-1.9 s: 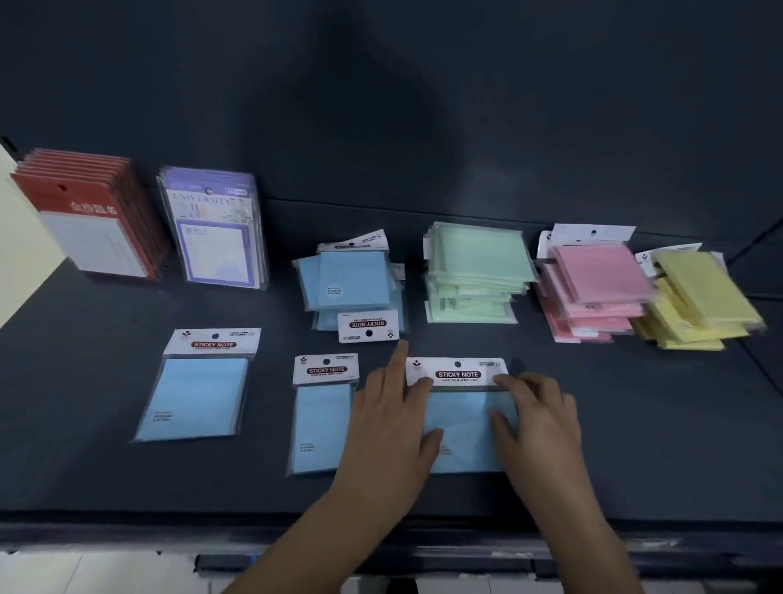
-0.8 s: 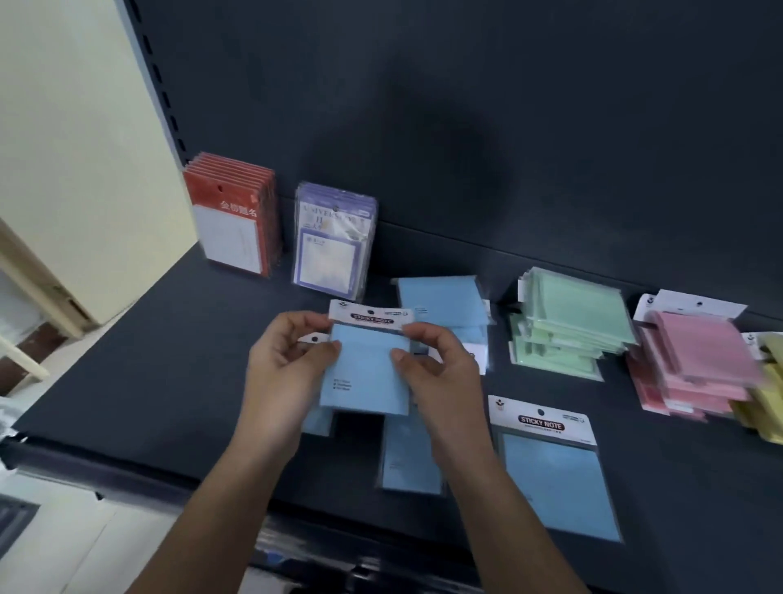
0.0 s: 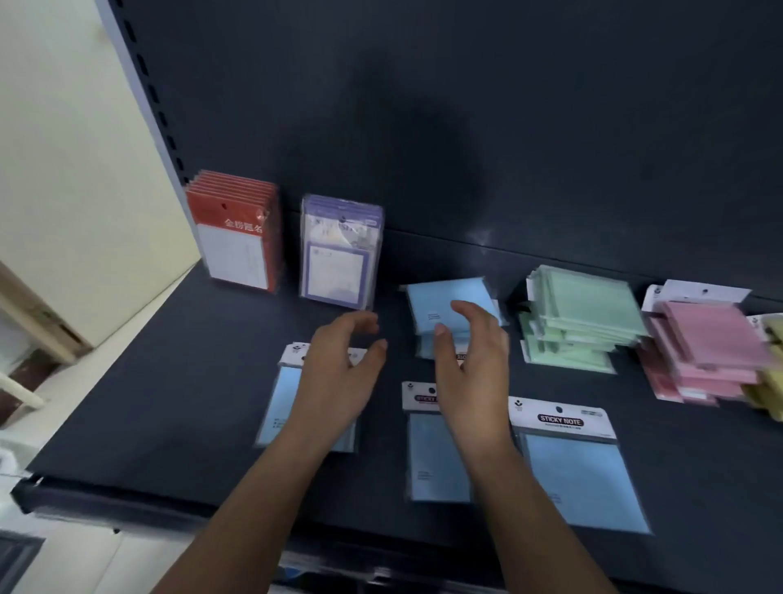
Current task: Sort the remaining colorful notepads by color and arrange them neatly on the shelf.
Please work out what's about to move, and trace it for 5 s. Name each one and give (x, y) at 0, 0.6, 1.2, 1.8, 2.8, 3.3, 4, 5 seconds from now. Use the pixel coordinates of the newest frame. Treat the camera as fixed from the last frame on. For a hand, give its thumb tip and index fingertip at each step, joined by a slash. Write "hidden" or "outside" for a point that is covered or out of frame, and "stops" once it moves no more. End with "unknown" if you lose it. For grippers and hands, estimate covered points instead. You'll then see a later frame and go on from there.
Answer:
wide blue sticky note pack: (448, 303) (520, 344) (593, 472) (605, 475) stops
narrow blue sticky note pack: (495, 353) (495, 353) (495, 353) (483, 326) (461, 363) (444, 440) (442, 453) (442, 453)
narrow blue sticky note pack: hidden hidden hidden hidden (486, 328) (486, 328) (479, 325) (483, 381)
left hand: (380, 337)/(377, 309) (473, 341)/(474, 307) (562, 440)/(556, 388) (475, 355)/(446, 313) (455, 355)/(419, 283) (432, 410)/(435, 372) (465, 347)/(458, 316) (442, 345)/(440, 331)
right hand: (439, 321)/(448, 295) (551, 335)/(556, 332) (613, 450)/(610, 426) (485, 352)/(489, 322) (453, 362)/(459, 348) (443, 413)/(456, 392) (467, 352)/(478, 320) (473, 384)/(485, 338)

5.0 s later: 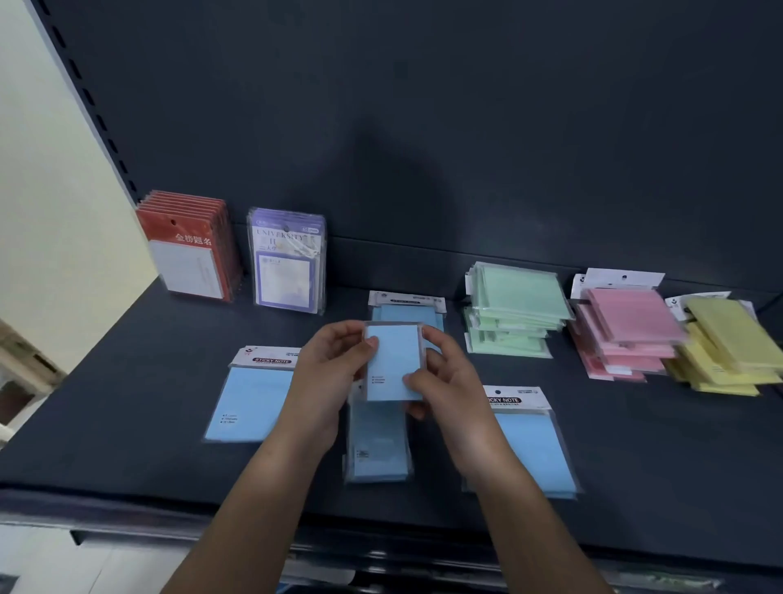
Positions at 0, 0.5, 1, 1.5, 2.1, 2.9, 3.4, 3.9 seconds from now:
narrow blue sticky note pack: (394, 361) (384, 424) stops
square blue sticky note pack: (406, 315) (406, 315) (406, 315) (408, 328) (266, 368) (275, 401) (262, 390) (262, 390)
wide blue sticky note pack: (407, 301) (407, 301) (407, 301) (407, 301) (407, 301) (407, 301) (404, 322) (489, 379)
left hand: (373, 338)/(370, 324) (360, 405)/(356, 375) (376, 361)/(374, 335) (384, 333)/(382, 326) (255, 349)/(258, 320) (315, 340)/(306, 312) (393, 325)/(379, 303) (453, 369)/(464, 329)
right hand: (403, 371)/(409, 328) (394, 384)/(405, 365) (424, 357)/(428, 332) (428, 342)/(433, 333) (290, 377)/(301, 323) (375, 331)/(388, 304) (421, 345)/(426, 323) (518, 364)/(517, 346)

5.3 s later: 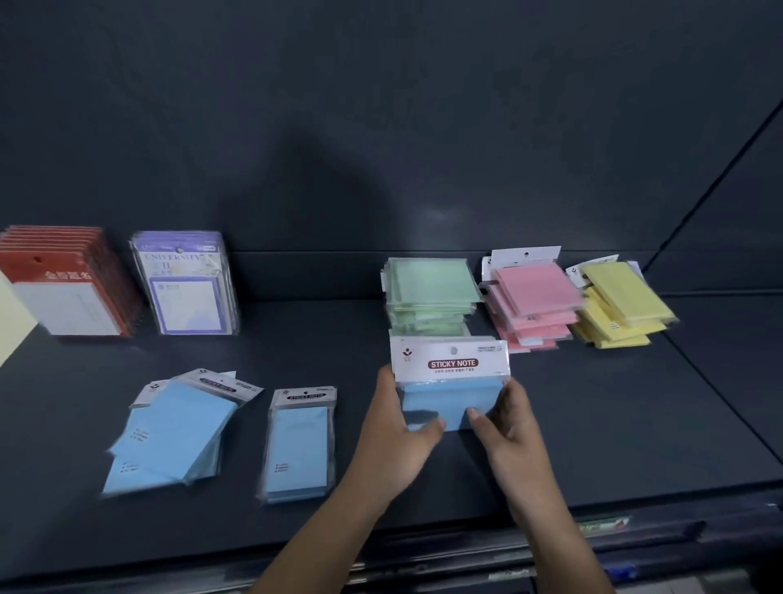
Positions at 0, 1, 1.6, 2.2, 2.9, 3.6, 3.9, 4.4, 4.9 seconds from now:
square blue sticky note pack: (181, 425) (181, 425) (181, 425) (198, 424) (178, 433) (147, 400) (145, 391) (293, 303) (304, 290)
wide blue sticky note pack: (450, 385) (314, 284) (310, 279) (305, 241) stops
left hand: (442, 413)/(431, 366) (294, 305)/(267, 265) (268, 313)/(243, 274) (163, 399)/(146, 393) (156, 437)/(126, 400) (162, 423)/(134, 362) (167, 417)/(127, 365) (287, 317)/(279, 267) (298, 334)/(287, 301)
right hand: (466, 408)/(475, 370) (322, 296)/(355, 260) (307, 303)/(356, 256) (222, 407)/(233, 416) (200, 426)/(200, 400) (188, 405)/(199, 331) (184, 399)/(171, 350) (322, 310)/(325, 276) (333, 317)/(344, 287)

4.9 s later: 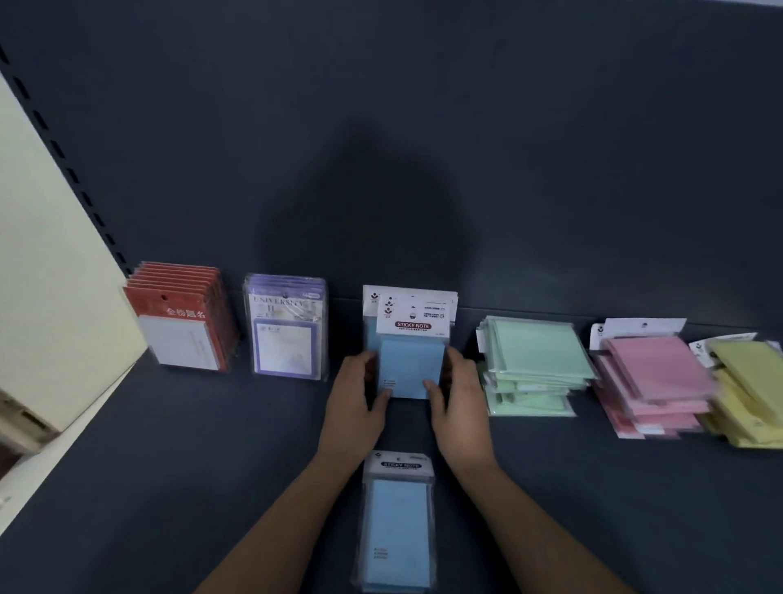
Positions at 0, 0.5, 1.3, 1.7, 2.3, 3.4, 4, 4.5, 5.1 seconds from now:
narrow blue sticky note pack: (398, 523) (398, 523) (400, 529) (417, 427) (404, 379) stops
wide green sticky note pack: (538, 349) (538, 349) (538, 349) (538, 349) (538, 349) (541, 352) (565, 365) (550, 425) (455, 518)
left hand: (388, 388)/(379, 352) (375, 392)/(358, 354) (382, 477)/(368, 486) (404, 440)/(388, 388) (393, 405)/(377, 369) (520, 363)/(497, 345) (549, 379)/(519, 351) (517, 423)/(517, 397) (417, 477)/(404, 436)
right hand: (427, 376)/(439, 343) (429, 389)/(444, 347) (408, 496)/(423, 524) (423, 430)/(426, 412) (418, 390)/(427, 352) (578, 388)/(576, 356) (598, 391)/(596, 374) (587, 440)/(602, 417) (468, 487)/(467, 449)

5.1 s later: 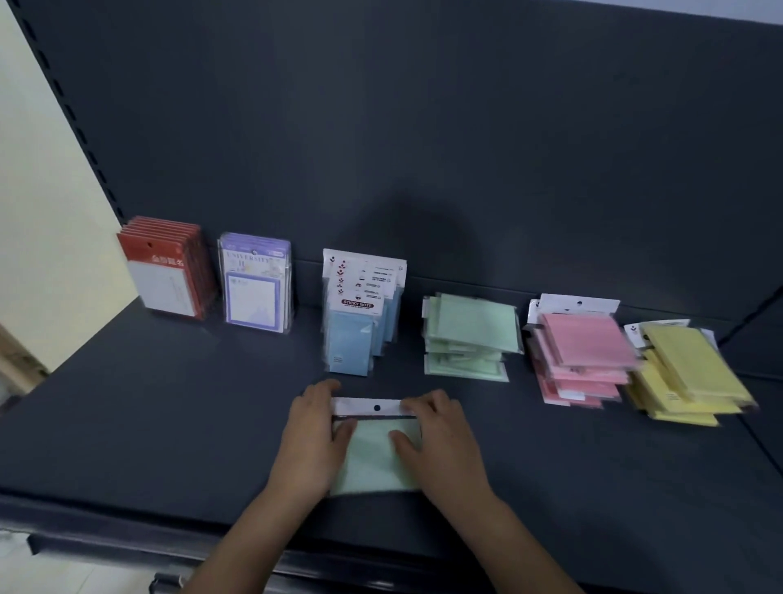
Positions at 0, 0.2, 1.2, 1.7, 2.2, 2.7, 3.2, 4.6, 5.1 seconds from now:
wide green sticky note pack: (476, 323) (476, 323) (438, 362) (374, 438) (394, 452) (394, 452) (394, 452) hidden hidden
wide green sticky note pack: hidden hidden (427, 343) (427, 343) (427, 343) (445, 361) (384, 412) (363, 439) (363, 439)
square green sticky note pack: hidden hidden hidden (447, 318) (447, 318) (447, 318) (447, 318) (521, 384) (533, 461)
left hand: (348, 412)/(341, 379) (366, 384)/(373, 356) (403, 328)/(411, 327) (350, 405)/(342, 379) (371, 393)/(365, 363) (411, 348)/(410, 353) (352, 375)/(359, 365) (460, 373)/(470, 369) (477, 423)/(470, 388)
right hand: (391, 424)/(397, 395) (433, 393)/(433, 388) (470, 384)/(466, 378) (402, 402)/(404, 392) (437, 371)/(454, 384) (483, 375)/(499, 358) (418, 403)/(415, 383) (504, 406)/(533, 400) (492, 437)/(506, 414)

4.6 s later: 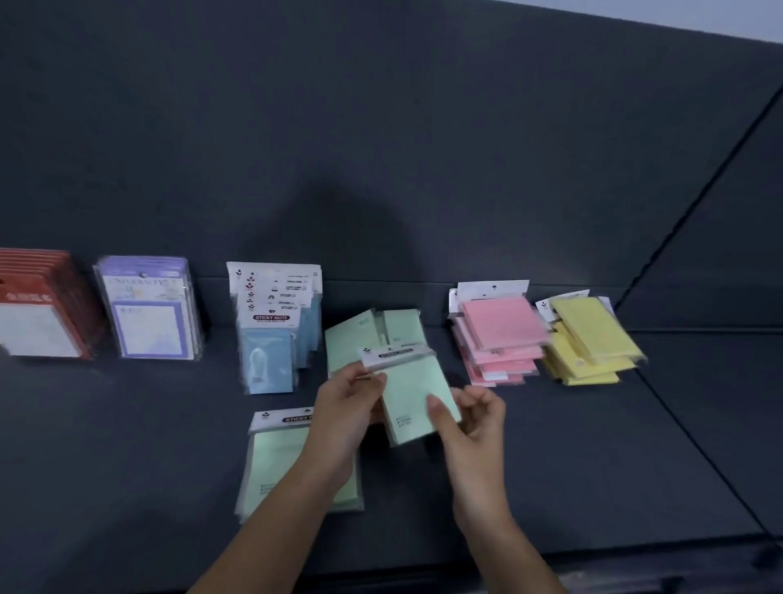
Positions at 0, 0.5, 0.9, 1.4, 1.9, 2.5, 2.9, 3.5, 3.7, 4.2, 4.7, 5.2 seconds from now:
square green sticky note pack: (411, 393) (444, 462) (438, 470) (438, 470) (438, 470) (438, 470) hidden hidden hidden hidden hidden hidden
square green sticky note pack: (351, 338) (351, 338) (359, 339) (386, 357) (434, 386) (437, 446) (440, 459) stops
narrow green sticky note pack: (404, 327) (404, 327) (404, 327) (404, 327) (404, 327) (404, 327) (404, 327) (424, 334) (425, 334) (416, 348) (499, 409) (524, 454)
left hand: (385, 375)/(394, 369) (409, 421)/(399, 387) (374, 368)/(348, 348) (365, 345)/(354, 341) (424, 380)/(416, 347) (403, 423)/(402, 386) (430, 441)/(407, 384) (409, 359)/(400, 333) (412, 359)/(399, 334) (417, 377)/(409, 337) (493, 404)/(487, 369) (516, 434)/(493, 395)
right hand: (431, 401)/(457, 390) (425, 432)/(437, 406) (381, 361)/(380, 332) (408, 364)/(425, 337) (447, 374)/(474, 333) (437, 414)/(460, 429) (434, 411)/(458, 380) (419, 338)/(419, 320) (426, 346)/(432, 323) (424, 360)/(428, 340) (496, 397)/(494, 370) (532, 433)/(536, 406)

